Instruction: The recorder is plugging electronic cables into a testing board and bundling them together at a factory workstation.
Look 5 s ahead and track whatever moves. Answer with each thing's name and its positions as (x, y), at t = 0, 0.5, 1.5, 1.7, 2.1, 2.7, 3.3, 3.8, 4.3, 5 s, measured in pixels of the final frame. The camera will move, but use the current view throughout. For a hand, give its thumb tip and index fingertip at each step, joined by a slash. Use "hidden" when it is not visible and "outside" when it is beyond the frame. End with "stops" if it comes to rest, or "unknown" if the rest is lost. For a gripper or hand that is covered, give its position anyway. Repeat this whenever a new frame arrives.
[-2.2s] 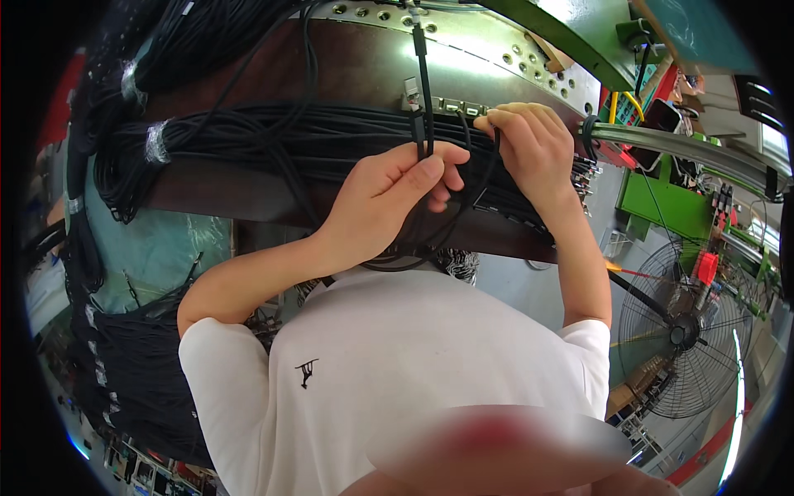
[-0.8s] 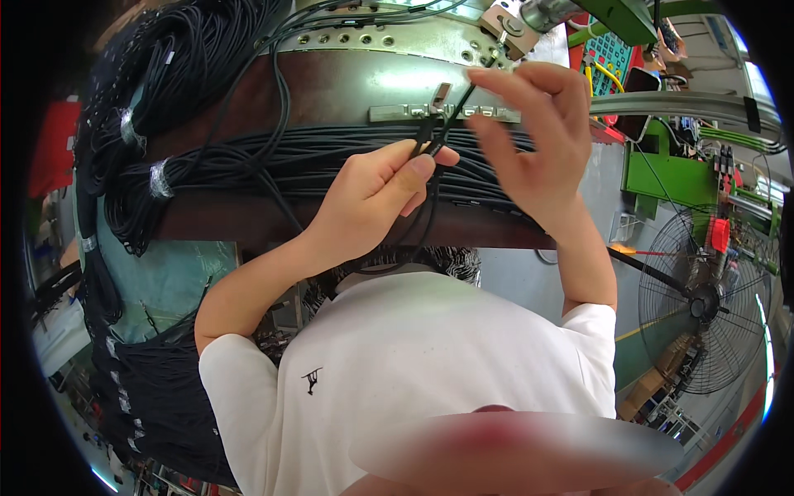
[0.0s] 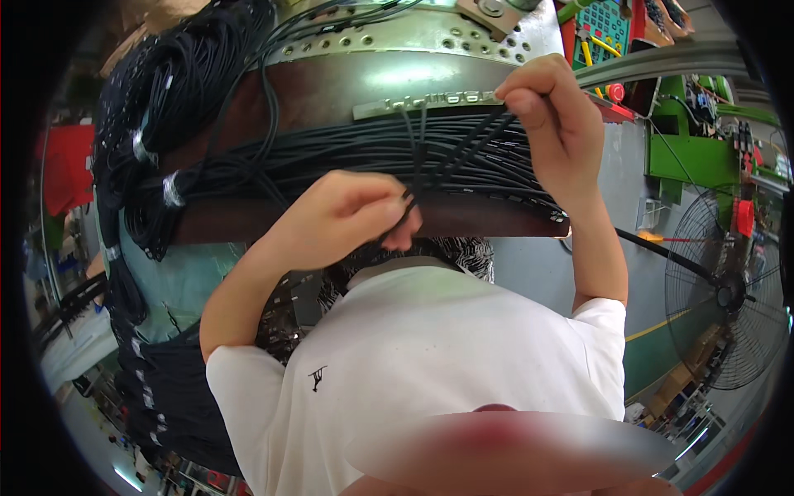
yellow-handled cutting pliers: (593, 47) (593, 47) (516, 158) (490, 134) (474, 134) (463, 96) (485, 121) (466, 128) (462, 130) (476, 69)
black cable with metal connectors: (422, 180) (449, 125) (402, 138) (398, 143) (389, 144) (366, 114) (385, 118) (386, 116) (384, 117) (369, 101)
left hand: (409, 202)/(417, 222) (430, 136)/(451, 156) (426, 139)/(438, 108) (424, 146)/(431, 106) (419, 144)/(423, 104) (348, 106)/(386, 79) (392, 113)/(415, 119) (387, 110)/(413, 124) (386, 113)/(408, 125) (362, 102)/(385, 81)
right hand: (486, 100)/(494, 95) (627, 75)/(637, 63) (518, 169)/(532, 126) (502, 155)/(506, 110) (481, 167)/(482, 114) (478, 119)/(477, 68) (492, 154)/(489, 92) (484, 143)/(476, 103) (489, 145)/(470, 102) (494, 101)/(497, 48)

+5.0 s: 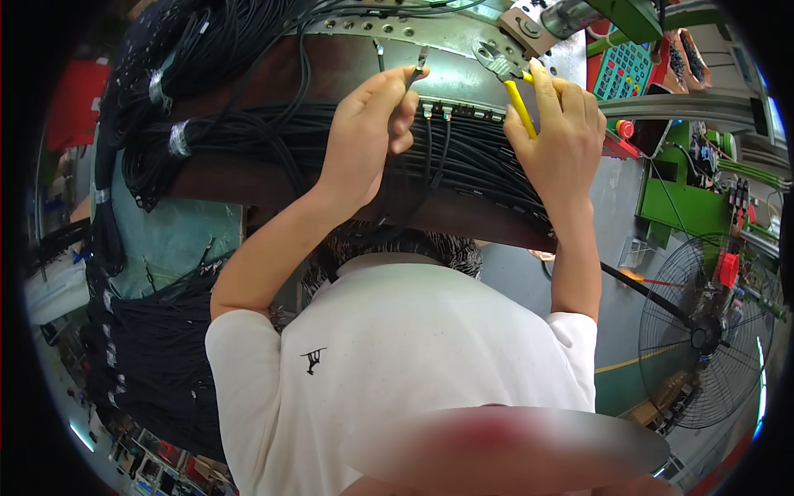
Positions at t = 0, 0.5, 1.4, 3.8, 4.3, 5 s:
yellow-handled cutting pliers: (511, 82) (619, 78) (609, 81) stops
black cable with metal connectors: (407, 87) (453, 122) (304, 137) hidden hidden hidden
left hand: (402, 86)/(425, 72) (454, 132)/(448, 95) (313, 142)/(303, 152) (388, 150)/(385, 146) (319, 117)/(318, 130) (308, 117)/(302, 132)
right hand: (521, 114)/(536, 67) (611, 81)/(624, 81) (594, 149)/(589, 133) (613, 123)/(619, 103) (339, 140)/(360, 136) (595, 180)/(604, 181)

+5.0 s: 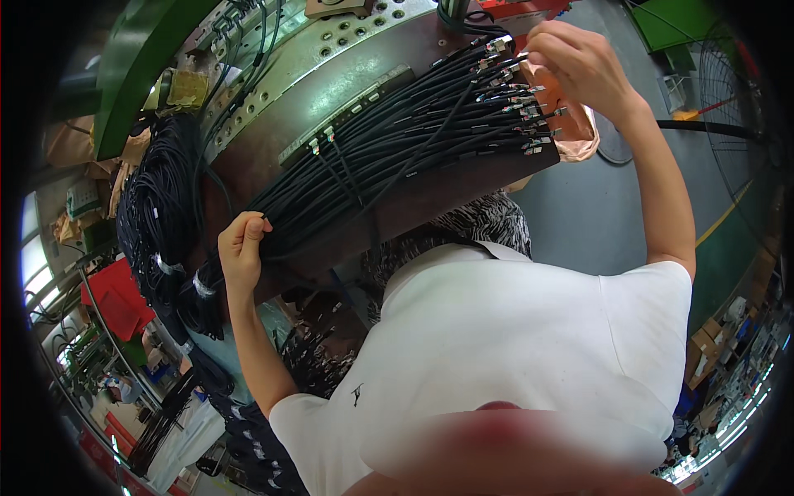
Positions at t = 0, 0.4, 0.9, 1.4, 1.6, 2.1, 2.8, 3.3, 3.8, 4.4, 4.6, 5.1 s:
metal holder bar with black plastic prongs: hidden hidden hidden hidden hidden hidden hidden hidden hidden hidden (293, 25) (279, 74)
black cable with metal connectors: (434, 134) (434, 134) (396, 224) (306, 200) (305, 202) (323, 179) (346, 178) (363, 160) (387, 146) (375, 146) stops
small bunch of black cables: (242, 74) (242, 74) (242, 74) (242, 74) (242, 74) (242, 74) (242, 74) (251, 79) (260, 83) (343, 50) (339, 51) (299, 138)
left hand: (256, 217)/(267, 224) (437, 220)/(418, 177) (399, 162)/(414, 203) (312, 177)/(344, 184) (312, 182)/(345, 184) (322, 181)/(360, 183) (336, 167)/(374, 199) (326, 149)/(382, 143) (224, 84)/(217, 81) (302, 24)/(333, 23) (293, 18)/(318, 22) (262, 154)/(266, 198)
right hand: (530, 58)/(538, 51) (523, 89)/(534, 79) (481, 139)/(471, 117) (390, 85)/(377, 51) (371, 108)/(376, 85) (374, 66)/(358, 63) (364, 111)/(367, 103) (377, 95)/(373, 86) (387, 96)/(375, 89) outside outside (301, 59)/(315, 58)

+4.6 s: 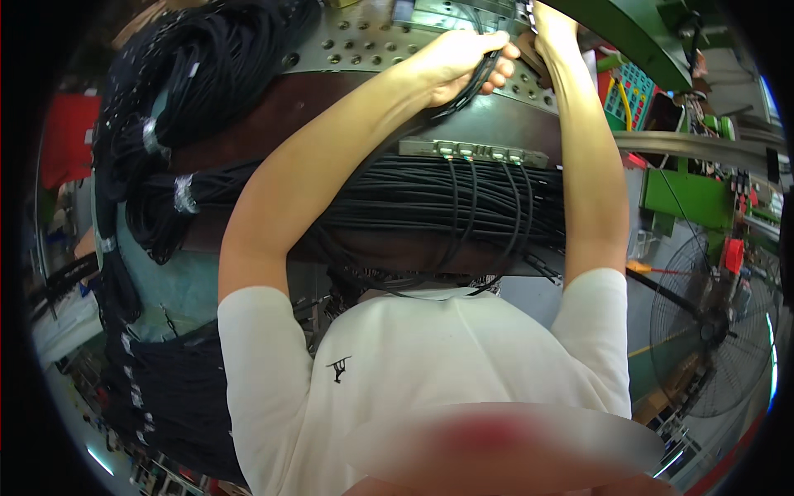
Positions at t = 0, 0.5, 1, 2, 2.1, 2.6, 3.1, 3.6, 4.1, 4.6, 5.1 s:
slotted metal connector holder bar: (474, 151) (474, 151) (457, 149) (455, 117) (440, 46) hidden hidden hidden hidden hidden hidden
metal holder bar with black plastic prongs: (453, 17) (454, 62) (454, 82) stops
black cable with metal connectors: (473, 198) (473, 198) (473, 198) (473, 179) (470, 130) (422, 109) (438, 119) (437, 121) (432, 119) (429, 114) (458, 118)
black cable with metal connectors: (524, 208) (524, 208) (504, 225) (514, 199) (513, 166) (519, 122) (507, 131) (514, 134) (512, 132) (509, 128) (532, 124)
small bunch of black cables: (478, 77) (416, 127) hidden hidden hidden hidden hidden hidden hidden hidden hidden
left hand: (506, 35)/(515, 57) (423, 130)/(398, 176) (356, 131)/(370, 176) (490, 181)/(502, 197) (494, 132)/(524, 174) outside/(469, 16) (439, 13)/(449, 5) (445, 2)/outside (443, 4)/outside (442, 10)/outside (454, 2)/outside
right hand: (538, 5)/outside (486, 73)/(481, 76) (477, 154)/(475, 138) (485, 121)/(485, 107) (483, 64)/(478, 50) (513, 13)/(507, 7) (519, 31)/(522, 26) (491, 23)/(499, 25) (509, 21)/(511, 36) (514, 24)/(512, 28) (496, 3)/outside

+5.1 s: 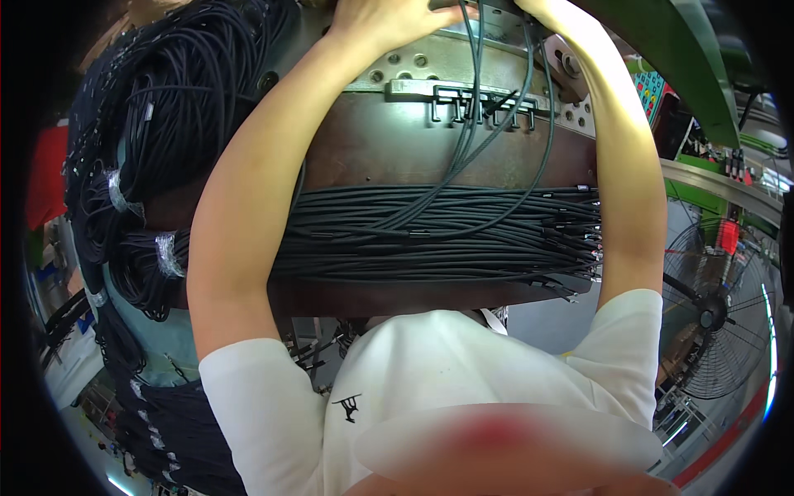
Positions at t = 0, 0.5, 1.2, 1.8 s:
black cable with metal connectors: (469, 130) (477, 128) (436, 132) (426, 132)
black cable with metal connectors: (550, 136) (556, 134) (523, 145) (505, 142)
left hand: outside (475, 10)/outside (458, 1)/outside (356, 368)/(363, 348)
right hand: outside outside (552, 33)/(561, 34) (647, 254)/(655, 239)

